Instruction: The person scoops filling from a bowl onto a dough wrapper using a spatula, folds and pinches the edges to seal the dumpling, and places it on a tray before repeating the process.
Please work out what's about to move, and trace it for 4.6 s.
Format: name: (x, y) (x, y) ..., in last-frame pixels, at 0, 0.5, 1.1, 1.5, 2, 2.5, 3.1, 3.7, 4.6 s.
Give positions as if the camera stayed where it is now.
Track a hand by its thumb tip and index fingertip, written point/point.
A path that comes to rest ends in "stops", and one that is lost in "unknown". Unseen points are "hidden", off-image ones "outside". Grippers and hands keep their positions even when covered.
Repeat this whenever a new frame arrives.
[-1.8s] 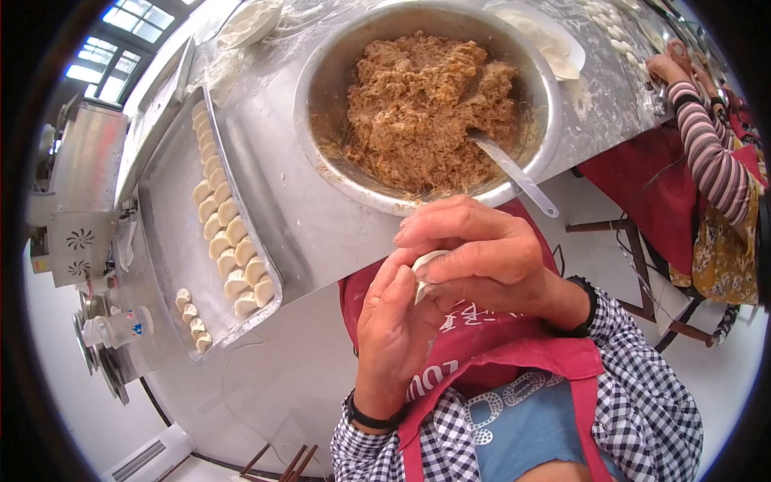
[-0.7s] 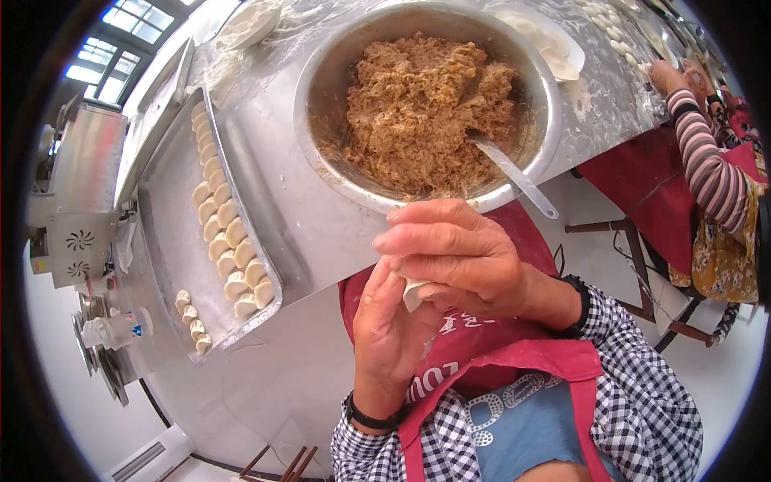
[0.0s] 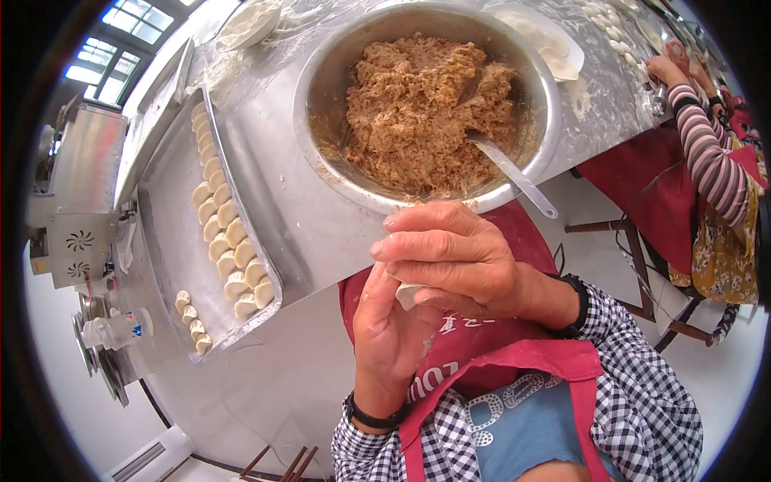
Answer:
pleated white dumpling: (411, 290) (410, 289) (413, 289) (412, 293) (408, 290) (419, 280) (426, 277) (429, 275) (426, 289)
left hand: (378, 267)/(407, 230) (378, 268)/(409, 231) (366, 268)/(404, 242) (370, 271)/(407, 247) (378, 268)/(413, 238) (381, 262)/(414, 235) (371, 267)/(425, 240) (368, 266)/(424, 242) (386, 267)/(432, 242)
right hand: (413, 298)/(410, 271) (415, 301)/(407, 269) (425, 330)/(407, 260) (414, 301)/(414, 269) (411, 301)/(407, 264) (414, 294)/(409, 277) (421, 299)/(430, 282) (424, 298)/(428, 283) (434, 293)/(427, 272)

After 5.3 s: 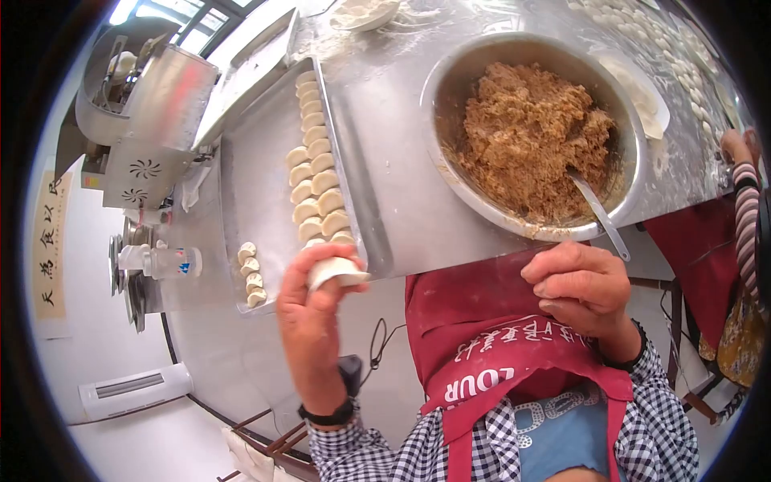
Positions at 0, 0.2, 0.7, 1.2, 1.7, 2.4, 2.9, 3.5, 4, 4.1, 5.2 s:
pleated white dumpling: (337, 272) (247, 232) (248, 147) (291, 140) (297, 142) stops
round dough dumpling wrapper: hidden hidden hidden hidden hidden hidden (648, 122) (652, 109) (642, 173) (586, 233) (501, 278)
flat metal spatula: (599, 213) (599, 213) (599, 213) (599, 213) (599, 213) (599, 213) (599, 213) (599, 213) (599, 213) (599, 213) (613, 184)
left hand: (334, 277)/(334, 247) (241, 229)/(243, 210) (248, 146)/(253, 137) (286, 136)/(289, 130) (291, 140)/(297, 132) (268, 153)/(271, 145) (289, 221)/(296, 195) (396, 268)/(407, 244) (500, 233)/(495, 199) (535, 238)/(523, 194) (500, 271)/(497, 254)
right hand: (537, 299)/(545, 288) (533, 304)/(536, 292) (515, 303)/(516, 290) (504, 294)/(505, 280) (502, 295)/(503, 282) (679, 345)/(674, 332) (650, 108)/(650, 104) (662, 104)/(661, 101) (644, 134)/(636, 124) (584, 198)/(579, 182) (626, 195)/(627, 181)

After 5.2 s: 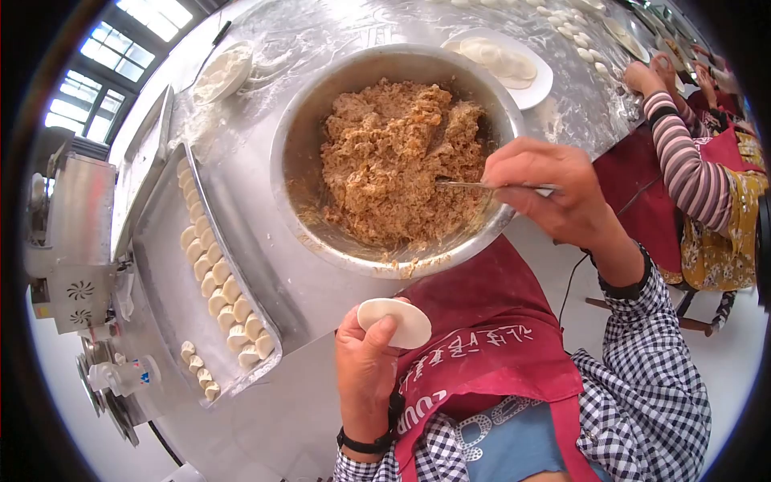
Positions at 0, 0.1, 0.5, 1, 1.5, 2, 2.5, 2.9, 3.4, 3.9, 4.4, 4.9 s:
round dough dumpling wrapper: (395, 323) (401, 325) (400, 320) (388, 316) (374, 318) (359, 315) (365, 316) (367, 318) (375, 328) (383, 326) (392, 338) (396, 345)
flat metal spatula: (484, 186) (489, 171) (469, 216) (471, 213) (426, 279) (399, 332) (398, 329) (440, 321) (477, 243) (485, 229) stops
left hand: (389, 320)/(385, 300) (396, 323)/(391, 303) (395, 316)/(389, 295) (366, 304)/(374, 287) (333, 313)/(355, 282) (319, 321)/(342, 291) (326, 320)/(347, 288) (326, 316)/(348, 287) (336, 319)/(360, 296) (349, 324)/(369, 288) (377, 338)/(392, 297) (421, 350)/(411, 308)
right hand: (500, 195)/(495, 181) (501, 182)/(497, 167) (482, 223)/(476, 216) (486, 205)/(478, 203) (486, 279)/(471, 262) (454, 361)/(442, 353) (449, 356)/(442, 344) (480, 314)/(467, 302) (524, 224)/(512, 218) (497, 298)/(497, 268) (425, 342)/(427, 329) (407, 342)/(411, 331)

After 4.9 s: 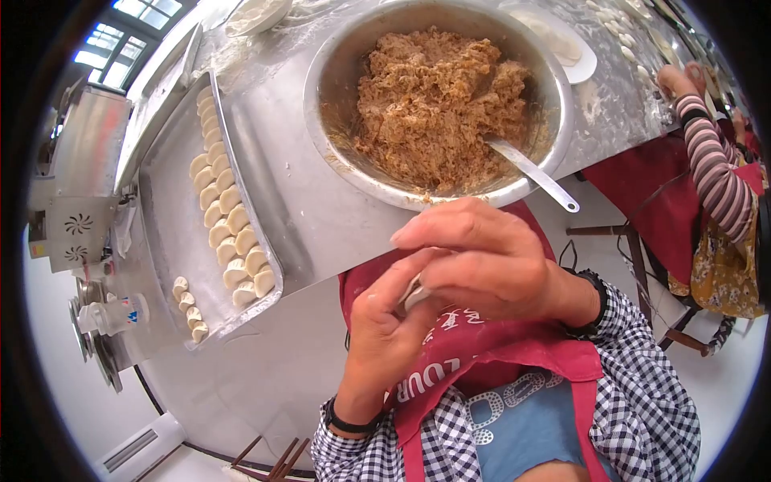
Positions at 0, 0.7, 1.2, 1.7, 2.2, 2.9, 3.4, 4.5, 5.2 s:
round dough dumpling wrapper: (417, 289) (411, 288) (407, 291) (410, 287) (409, 287) (410, 284) (410, 285) (414, 280) (414, 271)
left hand: (441, 301)/(437, 253) (432, 292)/(417, 253) (433, 290)/(415, 252) (429, 283)/(402, 232) (429, 289)/(413, 245) (428, 289)/(413, 243) (430, 292)/(414, 244) (431, 286)/(413, 238) (430, 278)/(415, 236)

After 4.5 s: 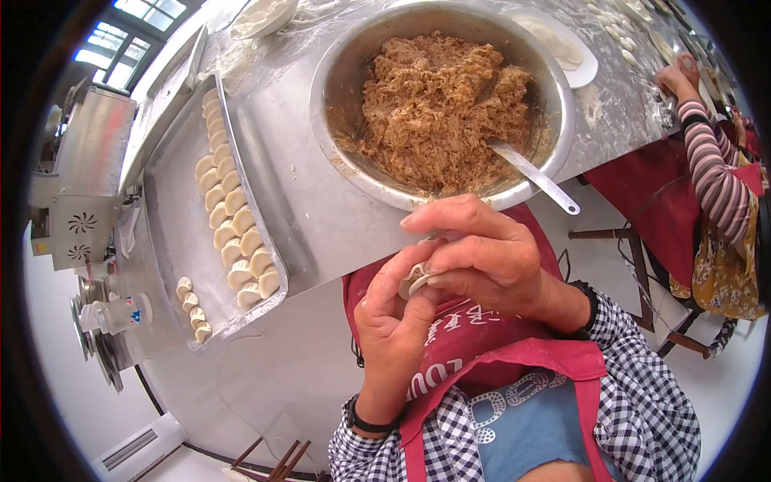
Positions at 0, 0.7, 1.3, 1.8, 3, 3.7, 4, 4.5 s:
round dough dumpling wrapper: (418, 281) (418, 272) (422, 274) (419, 268) (438, 276) (450, 276) (450, 277) (443, 274)
flat metal spatula: (534, 176) (534, 176) (534, 176) (534, 176) (529, 130) (550, 224) (543, 237) (503, 275)
left hand: (435, 287)/(418, 239) (434, 279)/(419, 238) (440, 279)/(409, 231) (435, 273)/(415, 234) (432, 282)/(439, 243) (452, 281)/(442, 243) (453, 282)/(446, 243) (449, 273)/(444, 244)
right hand: (432, 282)/(440, 260) (433, 275)/(438, 263) (435, 277)/(438, 264) (429, 275)/(435, 258) (529, 134)/(528, 124) (600, 213)/(586, 197) (570, 241)/(566, 225) (539, 295)/(538, 277)

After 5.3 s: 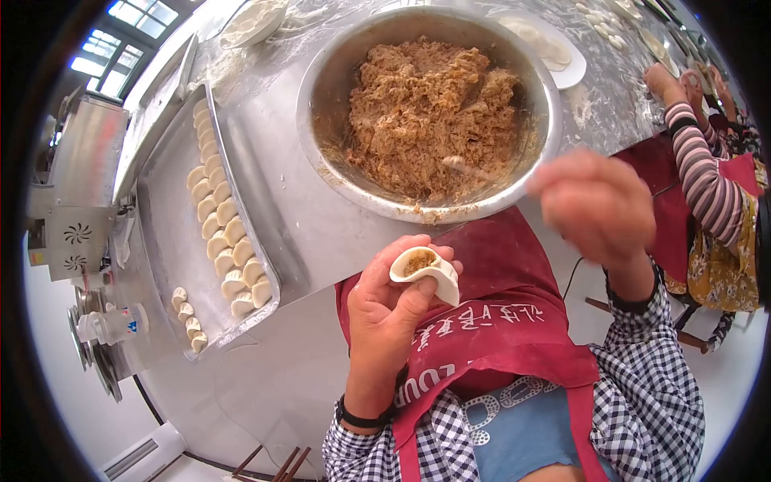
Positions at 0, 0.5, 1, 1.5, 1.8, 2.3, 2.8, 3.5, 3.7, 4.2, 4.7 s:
round dough dumpling wrapper: (426, 271) (433, 267) (437, 271) (439, 278) (435, 275) (435, 279) (439, 277) (435, 277) (453, 272) (446, 267) (454, 271)
flat metal spatula: (506, 183) (539, 158) (526, 171) stops
left hand: (434, 278)/(426, 238) (435, 270)/(433, 240) (438, 275)/(433, 240) (441, 283)/(427, 243) (439, 288)/(432, 242) (446, 287)/(429, 236) (455, 282)/(426, 227) (442, 282)/(427, 230) (446, 280)/(414, 224) (438, 279)/(426, 240) (444, 281)/(423, 227)
right hand: (549, 214)/(552, 201) (560, 177)/(565, 148) (537, 188)/(537, 168) (444, 288)/(453, 251) (443, 287)/(456, 267) (444, 285)/(455, 267) (447, 280)/(453, 263) (441, 275)/(449, 260) (447, 271)/(450, 257) (446, 268)/(453, 259) (442, 276)/(445, 259)

